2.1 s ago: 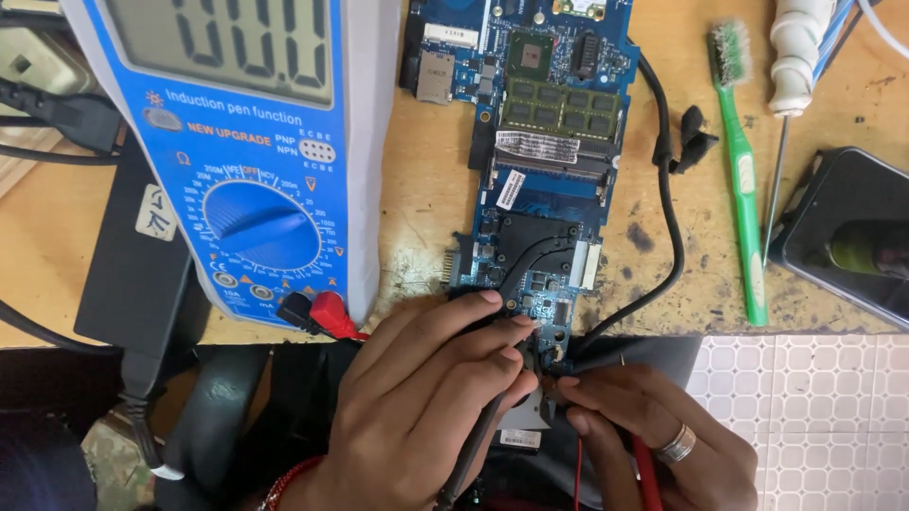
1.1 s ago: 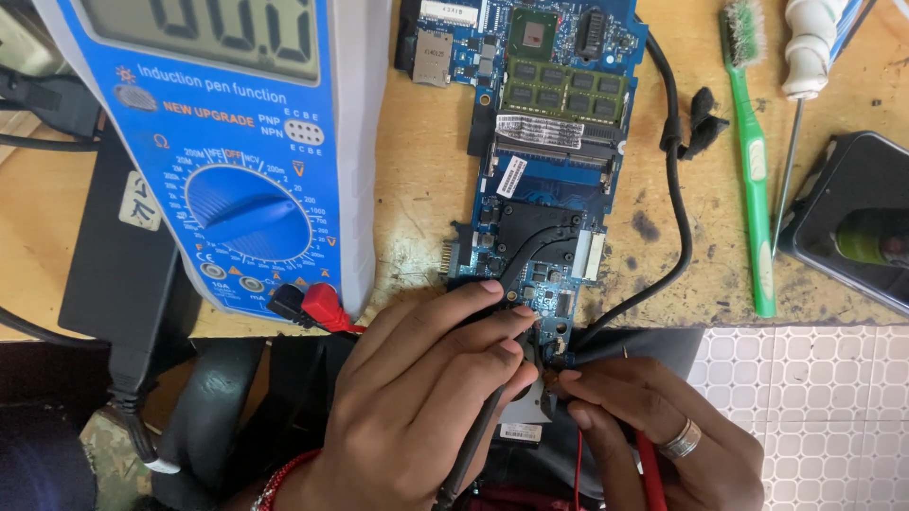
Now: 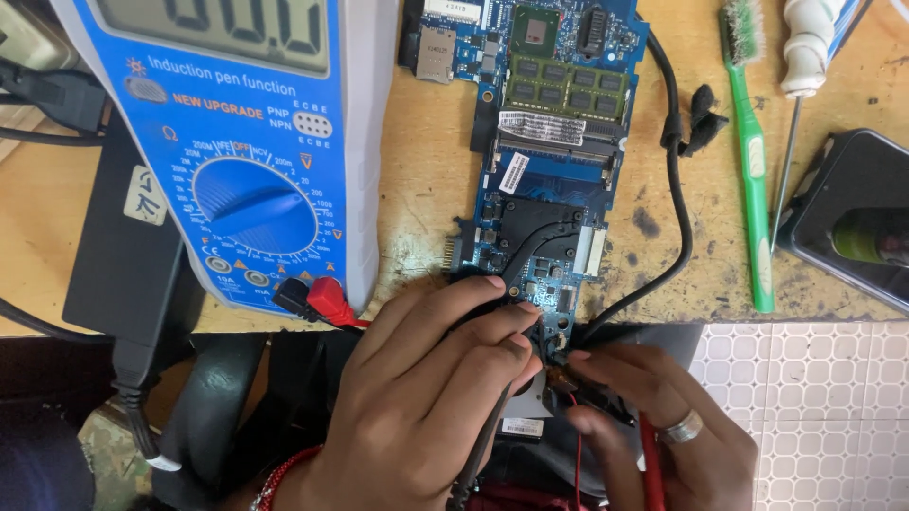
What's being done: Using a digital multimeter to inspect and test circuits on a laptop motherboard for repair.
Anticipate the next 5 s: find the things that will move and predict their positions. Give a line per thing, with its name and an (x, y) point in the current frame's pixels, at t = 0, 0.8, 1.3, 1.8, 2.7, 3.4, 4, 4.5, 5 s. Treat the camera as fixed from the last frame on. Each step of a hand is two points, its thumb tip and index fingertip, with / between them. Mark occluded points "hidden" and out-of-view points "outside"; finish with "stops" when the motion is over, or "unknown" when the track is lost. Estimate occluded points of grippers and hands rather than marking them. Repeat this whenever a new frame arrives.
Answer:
red multimeter probe: (652, 457) (684, 353) (672, 354) (660, 351) (635, 378) (817, 443) (861, 64) outside outside
black multimeter probe: (483, 433) (472, 459) (465, 469) (450, 492) (466, 487) (475, 473) (492, 469) (486, 467) (481, 463)
black tweezers: hidden hidden hidden hidden outside outside outside outside (850, 43)
black charger cable with barrel plug and jack: (574, 385) (582, 426) stops
left hand: (533, 350)/(513, 369) (519, 424)/(510, 387) (505, 396)/(503, 386) (495, 407)/(505, 396) (496, 410)/(503, 403) (518, 403)/(513, 398) (533, 405)/(523, 397) (509, 408)/(525, 391) (495, 389)/(518, 394)
right hand: (578, 407)/(579, 359) (608, 336)/(615, 320) (585, 335)/(594, 321) (588, 332)/(584, 325) (561, 336)/(553, 348) (803, 400)/(763, 340) outside outside unknown

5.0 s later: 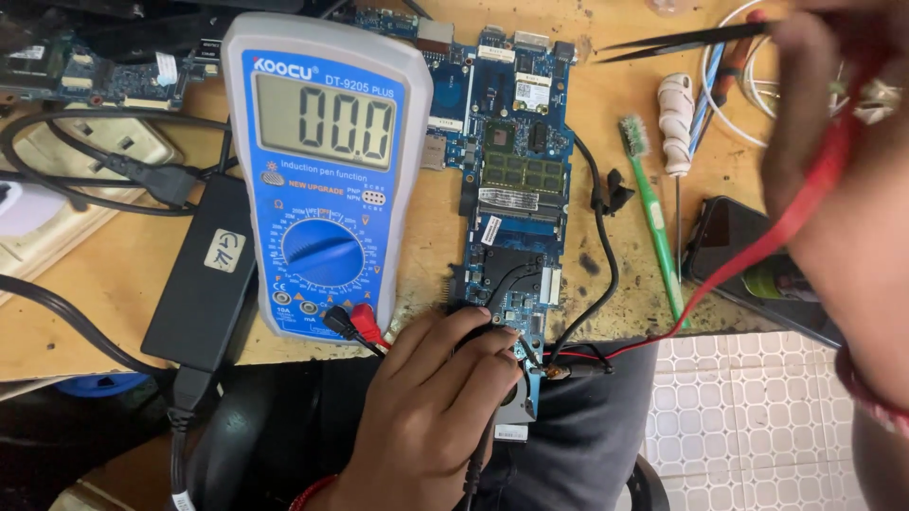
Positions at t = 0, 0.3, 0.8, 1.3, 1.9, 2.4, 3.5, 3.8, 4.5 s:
red multimeter probe: (742, 243) (847, 427) (626, 455) (634, 434) (619, 396) (597, 416) (587, 445) (713, 405) (683, 420)
black multimeter probe: (483, 437) (483, 445) (478, 427) (478, 421) (475, 422) (473, 429) (477, 418) (489, 413) (493, 417)
black tweezers: (669, 148) (762, 286) (509, 370) (511, 375) (509, 378) (500, 405) (532, 380) (673, 314) (681, 319)
left hand: (490, 380)/(507, 382) (500, 386)/(523, 345) (507, 372)/(514, 317) (505, 367)/(508, 333) (499, 367)/(504, 327) (487, 372)/(505, 327) (510, 365)/(500, 295) (518, 365)/(517, 337) (523, 356)/(520, 363)

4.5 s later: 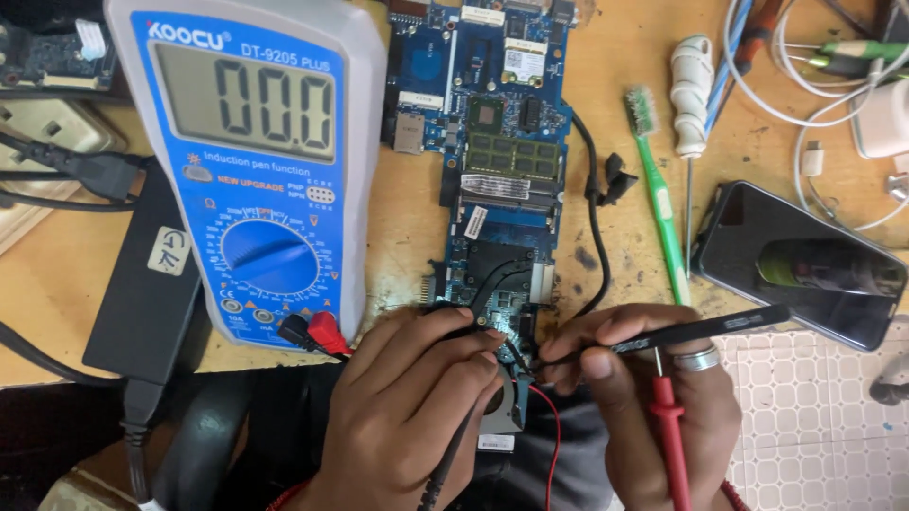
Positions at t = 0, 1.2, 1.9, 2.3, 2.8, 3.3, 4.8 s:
red multimeter probe: (672, 443) (699, 479) (645, 471) (655, 483) outside outside outside
black multimeter probe: (457, 437) (448, 463) (448, 463) (454, 466) (423, 510) outside hidden
black tweezers: (670, 335) (676, 385) (595, 391) (613, 398) (634, 419) (635, 435) (604, 432)
black charger cable with barrel plug and jack: (557, 375) (557, 375) (552, 375) (563, 384) (579, 396) (594, 407) (614, 386)
left hand: (492, 369)/(491, 374) (502, 394)/(491, 386) (498, 389)/(491, 387) (503, 420)/(496, 394) outside/(544, 468) outside outside
right hand: (586, 360)/(598, 349) (625, 401)/(619, 391) (591, 403)/(562, 375) (601, 407)/(572, 422) (620, 434)/(583, 447) (630, 456)/(585, 451) (569, 423)/(559, 385)

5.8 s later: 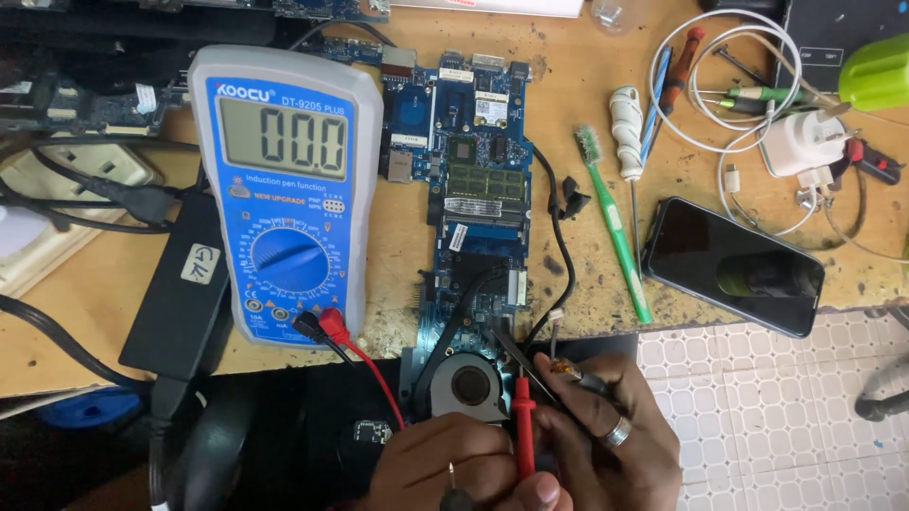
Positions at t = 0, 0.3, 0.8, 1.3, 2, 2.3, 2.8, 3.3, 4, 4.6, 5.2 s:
red multimeter probe: (524, 433) (535, 452) (661, 450) (621, 474) (674, 485) (629, 465) (638, 433) (628, 427) (639, 457) stops
black multimeter probe: (456, 498) (439, 494) (409, 485) (452, 445) (442, 426) (447, 430) (421, 465) (435, 436) (450, 409) (440, 402) (446, 371)
black tweezers: (543, 385) (550, 390) (582, 405) (532, 462) (600, 469) (534, 459) (562, 431) (557, 439) (552, 471) (576, 482) (575, 480)
black charger cable with barrel plug and jack: (574, 370) (579, 379) (619, 386) (566, 444) (523, 415) (526, 414) (533, 389) (521, 385) (526, 411) (528, 398) (527, 394)
left hand: (560, 480)/(560, 483) (567, 486)/(535, 503) (520, 462)/(508, 440) (532, 435)/(553, 393) (511, 402)/(518, 392) (508, 403)/(527, 387) (477, 437)/(488, 365) (496, 373)/(479, 370) (493, 362)/(479, 363) (487, 363)/(479, 341) (484, 350)/(479, 329)
right hand: (534, 406)/(538, 368) (543, 385)/(545, 374) (586, 400)/(566, 393) (544, 443)/(550, 429) (596, 470)/(606, 393) (559, 452)/(546, 404) (568, 452)/(566, 421) (569, 458)/(562, 446) (567, 480)/(556, 439) (591, 483)/(576, 430) (586, 482)/(573, 431)

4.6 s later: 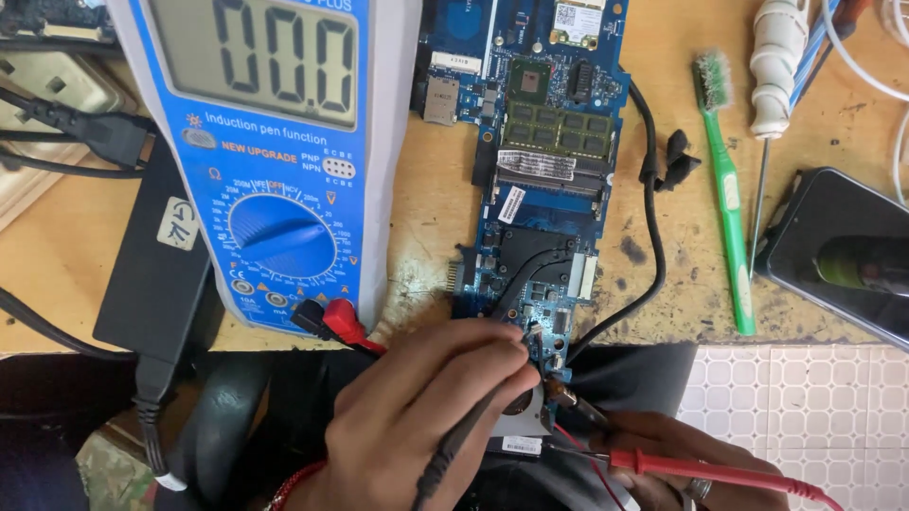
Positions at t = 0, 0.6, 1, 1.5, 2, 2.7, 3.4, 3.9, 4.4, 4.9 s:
red multimeter probe: (693, 470) (693, 472) (692, 471) (692, 473) (692, 473) (692, 471) (755, 480) (860, 403) (745, 354) (737, 359)
black multimeter probe: (463, 429) (474, 387) (474, 383) (472, 384) (471, 383) (474, 384) (480, 412) (465, 415) stops
black tweezers: (608, 480) (608, 482) (608, 483) (608, 484) (608, 482) (609, 482) (643, 445) (757, 387) (692, 352) (682, 353)
left hand: (529, 380)/(523, 356) (528, 364)/(523, 335) (526, 360)/(521, 334) (528, 356)/(519, 337) (525, 359)/(520, 332) (530, 349)/(522, 338) (535, 360)/(518, 365) (520, 370)/(506, 374) (525, 369)/(506, 367) (524, 367)/(507, 363)
right hand: (625, 485)/(614, 422) (622, 487)/(612, 426) (622, 488)/(614, 423) (622, 486)/(612, 424) (622, 487)/(611, 424) (622, 485)/(612, 426) (664, 457)/(672, 420) (715, 388)/(705, 367) (618, 348)/(617, 338) (610, 345)/(610, 335)

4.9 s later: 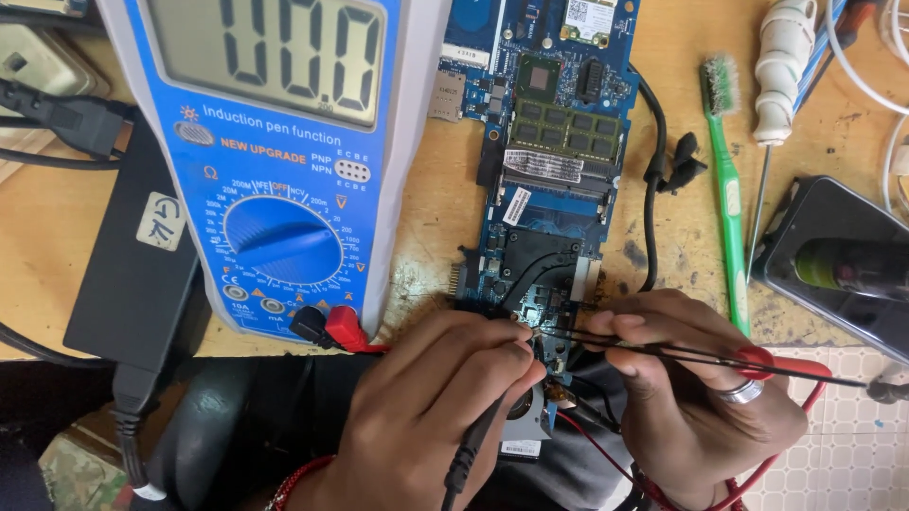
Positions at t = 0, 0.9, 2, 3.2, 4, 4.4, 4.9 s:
red multimeter probe: (756, 363) (757, 364) (741, 357) (752, 329) (750, 330) (748, 331) (725, 334)
left hand: (544, 372)/(526, 368) (541, 373)/(527, 370) (541, 379)/(527, 382) (554, 374)/(533, 373) (553, 372)/(534, 372) (551, 372)/(533, 372) (545, 385)/(529, 387)
right hand: (625, 347)/(623, 336) (624, 350)/(623, 339) (601, 343)/(608, 328) (627, 344)/(637, 344) (625, 344)/(639, 347) (620, 346)/(633, 346) (610, 347)/(612, 341)

